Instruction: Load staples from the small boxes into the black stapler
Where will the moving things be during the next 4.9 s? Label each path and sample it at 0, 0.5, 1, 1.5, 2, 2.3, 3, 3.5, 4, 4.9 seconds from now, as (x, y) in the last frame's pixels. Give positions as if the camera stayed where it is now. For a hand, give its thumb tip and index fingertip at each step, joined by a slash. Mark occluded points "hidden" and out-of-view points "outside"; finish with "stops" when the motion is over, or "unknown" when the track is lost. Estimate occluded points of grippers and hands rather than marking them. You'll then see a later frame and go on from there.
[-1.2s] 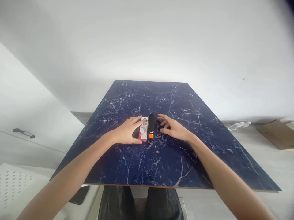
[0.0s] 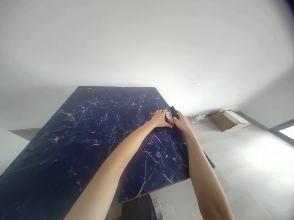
red and white staple box: (169, 120) (163, 123) (163, 123) (163, 123) (163, 123) (163, 123) (163, 123) (158, 123) (161, 120) (167, 120)
red and white staple box: (150, 131) (150, 131) (150, 131) (150, 131) (150, 131) (150, 131) (150, 131) (154, 128) (161, 126) (167, 124)
left hand: (172, 128)/(166, 109) (137, 132)/(139, 122) (118, 150)/(124, 140) stops
right hand: (173, 119)/(174, 111) (154, 115)/(156, 104) (111, 160)/(109, 136) (112, 160)/(109, 136) (112, 159)/(109, 137) (161, 112)/(167, 104) (169, 117)/(176, 115) (161, 115)/(177, 108) (161, 117)/(166, 111) (174, 109)/(181, 104)

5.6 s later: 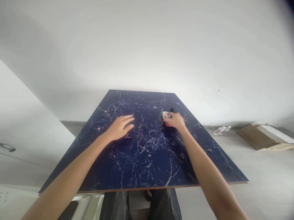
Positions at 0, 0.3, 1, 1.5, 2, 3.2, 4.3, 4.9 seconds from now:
black stapler with orange button: (173, 112) (117, 112) (115, 116) stops
red and white staple box: (166, 120) (153, 119) (110, 116) (131, 125) (130, 124) (126, 123) (133, 127) (132, 124)
red and white staple box: (167, 125) (152, 124) (106, 124) stops
small white box with pictures: (165, 114) (111, 114) stops
left hand: (132, 126)/(135, 120) (107, 117)/(110, 116) (112, 118)/(112, 117) (131, 132)/(132, 119) (127, 129)/(131, 119) (123, 125)/(127, 122) (133, 135)/(133, 121) (107, 126)/(107, 122)
right hand: (164, 119)/(167, 114) (108, 121)/(113, 115) (132, 126)/(130, 122) (132, 128)/(133, 118) (133, 126)/(135, 118) (135, 123)/(135, 121) (138, 120)/(135, 121) (135, 125)/(135, 121)

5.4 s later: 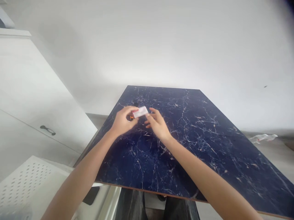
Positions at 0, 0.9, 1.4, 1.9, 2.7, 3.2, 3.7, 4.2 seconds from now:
red and white staple box: (140, 112) (155, 123) (152, 121) (150, 125) (149, 122) (152, 122) (115, 104) hidden
left hand: (136, 118)/(138, 110) (151, 126)/(151, 121) (148, 122)/(147, 120) (148, 124)/(147, 122) (146, 121)/(144, 118) (149, 124)/(148, 119) (115, 105)/(115, 102) (134, 118)/(132, 111)
right hand: (145, 116)/(145, 111) (161, 119)/(159, 116) (165, 119)/(161, 114) (160, 126)/(157, 127) (162, 120)/(159, 122) (161, 123)/(160, 125) (160, 124)/(160, 124) (142, 124)/(140, 115)

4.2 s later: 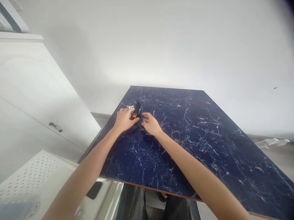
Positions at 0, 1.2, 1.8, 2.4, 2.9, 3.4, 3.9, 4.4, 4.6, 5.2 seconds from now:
black stapler with orange button: (136, 111) (139, 109) (141, 109) (136, 110) (134, 110) (136, 110) (136, 110) (139, 110) (136, 110) (146, 111)
left hand: (136, 117)/(135, 110) (177, 160)/(178, 161) (140, 114)/(141, 109) (131, 114)/(131, 109) (125, 115)/(121, 117) (128, 113)/(130, 112) (128, 113)/(129, 109) (134, 113)/(136, 111) (142, 120)/(145, 118) (129, 116)/(122, 118)
right hand: (145, 123)/(143, 115) (166, 158)/(158, 139) (169, 140)/(164, 130) (143, 113)/(142, 106) (139, 118)/(141, 120) (144, 112)/(143, 108) (147, 112)/(145, 111) (151, 113)/(147, 112) (151, 114)/(146, 113) (147, 104)/(147, 103)

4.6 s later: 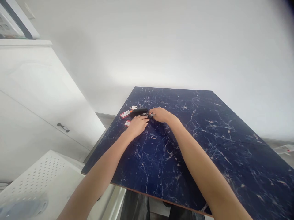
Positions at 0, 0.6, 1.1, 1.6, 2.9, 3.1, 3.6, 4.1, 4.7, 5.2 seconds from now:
black stapler with orange button: (139, 113) (152, 112) stops
red and white staple box: (128, 123) (128, 123) (137, 124) (139, 115) (146, 109) (145, 108) (143, 105) (143, 106) (141, 103) (141, 103)
left hand: (146, 122)/(149, 120) (133, 118)/(126, 120) (135, 123)/(136, 119) (141, 117)/(141, 106) (141, 114)/(145, 110) (141, 113)/(144, 110) (139, 112)/(142, 107) (137, 113)/(143, 107) (135, 111)/(139, 108) (136, 111)/(140, 108)
right hand: (155, 116)/(150, 115) (151, 106)/(151, 105) (141, 111)/(143, 111) (142, 107)/(141, 107) (147, 99)/(149, 98) (146, 100)/(147, 100) (146, 100)/(142, 100) (146, 99)/(144, 100) (146, 97)/(145, 100) (145, 99)/(142, 102)

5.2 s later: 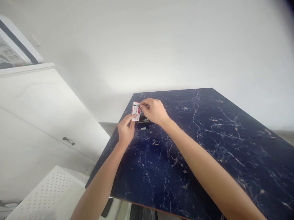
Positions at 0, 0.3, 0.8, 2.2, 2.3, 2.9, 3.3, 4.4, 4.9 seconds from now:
black stapler with orange button: (144, 121) (144, 121) (144, 121) (144, 121) (144, 121) (139, 120) (138, 120) (141, 119) (152, 128)
red and white staple box: (136, 111) (138, 112) (136, 112) (143, 118) (141, 118) (126, 120) hidden hidden hidden
small white box with pictures: (134, 114) (134, 114) (134, 114) (134, 114) (134, 114) (134, 114) (134, 114) (144, 110) (150, 112)
left hand: (134, 119)/(138, 115) (136, 120)/(139, 117) (135, 118)/(134, 110) (146, 126)/(141, 112) (145, 126)/(140, 112) (132, 124)/(129, 117) (133, 123)/(132, 118) (139, 110)/(142, 109) (149, 120)/(154, 121)
right hand: (142, 106)/(139, 109) (141, 103)/(141, 107) (141, 105)/(142, 105) (143, 110)/(139, 111) (141, 113)/(137, 114) (153, 121)/(152, 116) (148, 121)/(146, 115) (151, 122)/(149, 116) (159, 132)/(159, 128)

